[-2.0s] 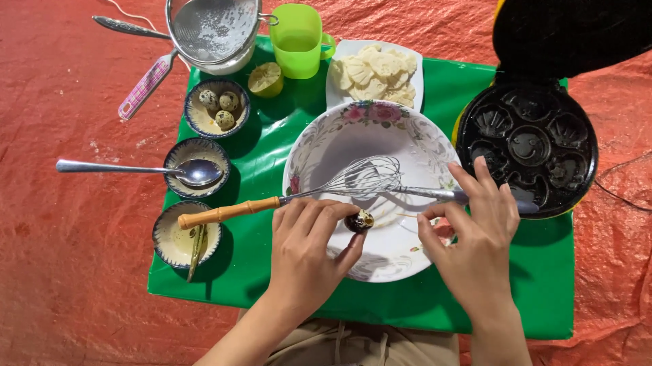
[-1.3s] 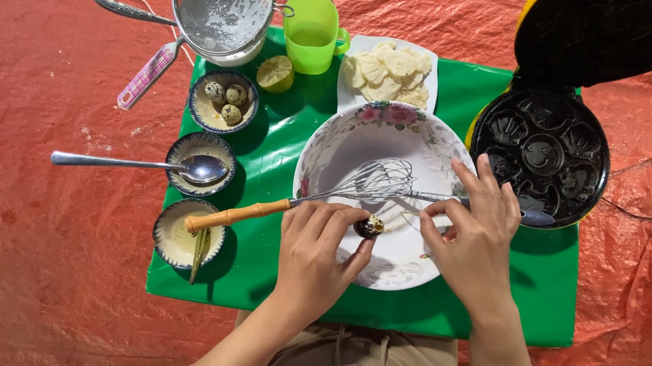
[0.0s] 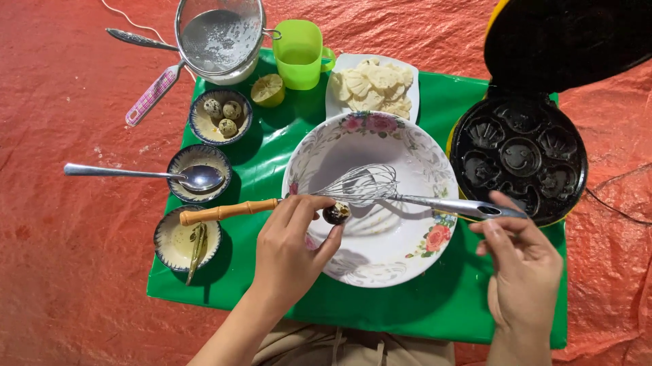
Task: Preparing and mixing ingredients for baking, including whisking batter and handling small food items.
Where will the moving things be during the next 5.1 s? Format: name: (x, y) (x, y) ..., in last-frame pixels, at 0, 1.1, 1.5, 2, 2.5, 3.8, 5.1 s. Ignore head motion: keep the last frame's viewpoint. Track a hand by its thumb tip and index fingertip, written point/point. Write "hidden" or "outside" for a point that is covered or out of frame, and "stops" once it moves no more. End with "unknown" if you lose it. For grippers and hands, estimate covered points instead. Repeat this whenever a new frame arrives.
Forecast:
dark speckled quail egg: (336, 212) (302, 205) (325, 229) (300, 236) (155, 132) (206, 122) (206, 122)
wooden toothpick: hidden hidden (372, 244) (312, 240) hidden hidden hidden
wire whisk with bamboo-style handle: (290, 201) (290, 201) (290, 201) (290, 201) (290, 201) (290, 201) (261, 187)
metal ladle: (438, 203) (438, 203) (438, 203) (438, 203) (438, 203) (438, 203) (468, 234)
left hand: (336, 221)/(332, 207) (305, 218)/(293, 198) (328, 241)/(318, 221) (308, 247)/(299, 223) (168, 143)/(151, 129) (202, 315)/(206, 294) (192, 199)/(224, 203)
right hand: (487, 227)/(487, 225) (503, 213)/(509, 213) (405, 245)/(409, 251) (318, 245)/(323, 236) (500, 218)/(509, 210) (496, 205)/(535, 175) (515, 219)/(493, 230)

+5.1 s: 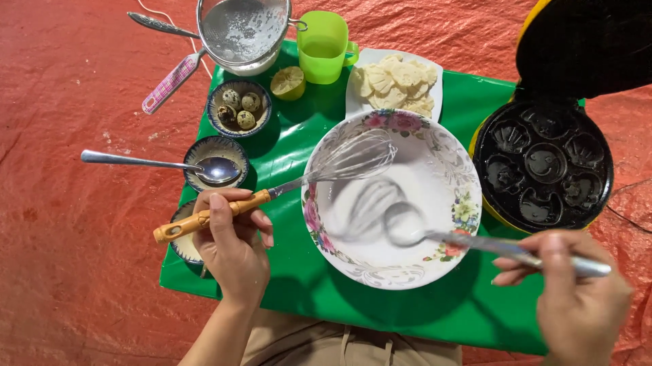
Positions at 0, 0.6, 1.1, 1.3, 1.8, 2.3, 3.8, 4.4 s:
wire whisk with bamboo-style handle: (283, 188) (288, 184) (280, 181) (284, 179) (294, 181) (307, 186) stops
metal ladle: (494, 246) (446, 210) (468, 242) (432, 218) (468, 219) (485, 212) (491, 208) (491, 208)
sieve with pink plaid handle: (242, 22) (242, 22) (242, 22) (242, 22) (242, 22) (242, 22) (223, 6) (411, 231)
left hand: (214, 198)/(246, 203) (215, 189)/(249, 196) (208, 180)/(240, 190) (216, 179)/(248, 187) (252, 180)/(263, 180) (286, 214)/(279, 206) (165, 81)/(157, 65) (321, 279)/(327, 250)
right hand: (544, 233)/(519, 242) (493, 212)/(475, 218) (511, 223)/(487, 234) (481, 216)/(463, 225) (525, 228)/(502, 234) (555, 223)/(530, 208) (518, 232)/(512, 213) (557, 267)/(563, 238)

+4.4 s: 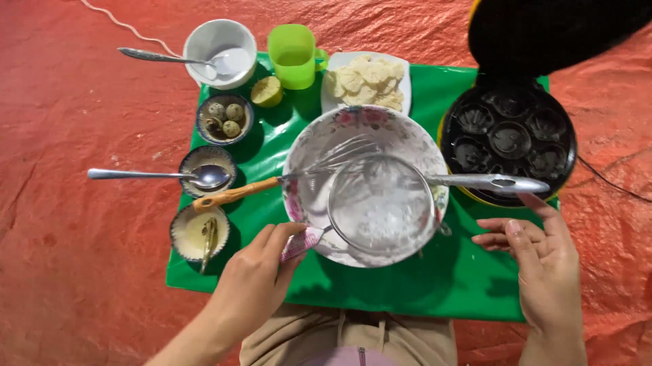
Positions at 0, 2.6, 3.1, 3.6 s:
sieve with pink plaid handle: (381, 204) (372, 194) stops
black power plug: hidden hidden (534, 276) (489, 280)
right hand: (514, 223)/(521, 197) (481, 227)/(481, 237) (531, 277)/(540, 283) (491, 285)/(492, 288)

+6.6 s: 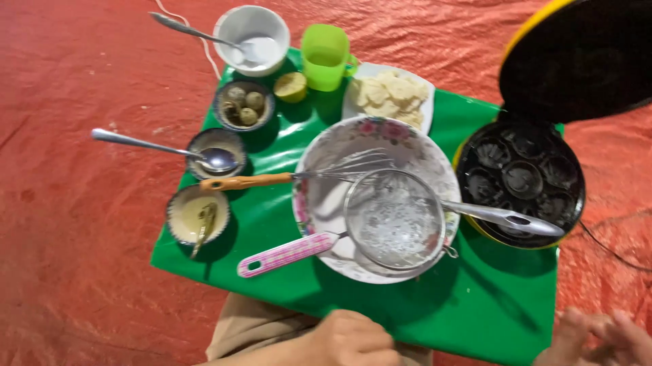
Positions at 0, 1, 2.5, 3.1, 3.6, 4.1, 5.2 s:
sieve with pink plaid handle: (394, 219) (394, 219) (259, 25) (254, 22) (251, 21) (247, 30) (257, 33)
left hand: (389, 361)/(381, 362) (227, 237)/(152, 211) (66, 138)/(90, 175) (125, 62)/(138, 86) (144, 76)/(157, 101) (164, 93)/(176, 125) (22, 129)/(2, 98)
right hand: (574, 309)/(610, 321) (508, 266)/(544, 259) (536, 279)/(551, 273) (533, 275)/(552, 268) (540, 277)/(557, 270) (542, 279)/(560, 275) (609, 281)/(589, 283)

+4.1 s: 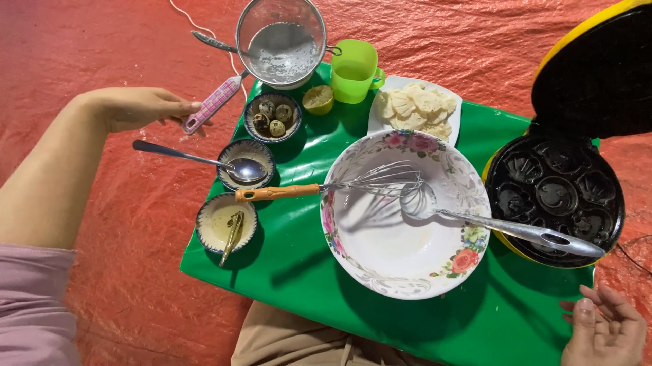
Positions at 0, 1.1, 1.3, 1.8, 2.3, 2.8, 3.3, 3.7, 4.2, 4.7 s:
metal ladle: (499, 226) (499, 226) (499, 226) (499, 226) (499, 226) (499, 226) (499, 226) (507, 188) (480, 157) (480, 157)
large floral mixing bowl: (405, 215) (405, 215) (405, 215) (410, 213) (410, 208) (409, 201) stops
small blue-rimmed bowl of oil: (226, 223) (226, 223) (226, 223) (226, 223) (232, 226) (233, 234) (268, 298) (384, 299) (505, 321) (526, 330)
green leaf-stalk brush: (232, 238) (232, 238) (232, 238) (232, 238) (237, 239) (238, 246) (269, 319) (377, 323) (497, 330) (521, 345)
left hand: (199, 103)/(208, 134) (79, 142)/(60, 112) (232, 284)/(165, 227) (264, 256)/(190, 222) (262, 246)/(193, 212) (262, 253)/(197, 223) (300, 343)/(235, 299) (405, 352)/(368, 279) outside/(508, 289) outside/(538, 306)
right hand: (585, 298)/(605, 294) outside/(633, 302) (582, 292)/(544, 284) (461, 276)/(486, 251) (467, 269)/(495, 243) (464, 267)/(494, 241) (541, 299)/(543, 278) (557, 171)/(554, 160) (606, 279)/(567, 255) (617, 333)/(561, 319)

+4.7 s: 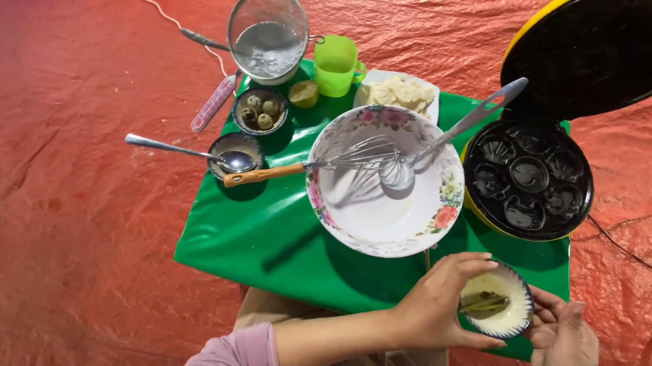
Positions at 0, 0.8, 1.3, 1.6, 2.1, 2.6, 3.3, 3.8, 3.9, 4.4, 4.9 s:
small blue-rimmed bowl of oil: (495, 299) (499, 275) (495, 286) (493, 282) (494, 278) (485, 266) (484, 268) (477, 266) stops
green leaf-stalk brush: (481, 303) (499, 275) (526, 290) (540, 304) (549, 301) (529, 301) (612, 219) (581, 141) stops
left hand: (498, 346)/(494, 266) (500, 311)/(486, 241) (503, 326)/(491, 254) (503, 322)/(489, 242) (504, 315)/(493, 243) (495, 301)/(481, 233) (495, 301)/(484, 238) (487, 298)/(475, 234) stops
right hand: (579, 297)/(532, 292) (449, 307)/(464, 280) (554, 294)/(547, 287) (548, 309)/(546, 304) (563, 309)/(559, 301) (547, 307)/(543, 310) (644, 230)/(644, 234) (598, 141)/(600, 147) (594, 139)/(597, 145) (601, 141)/(604, 152) (601, 142)/(607, 153)

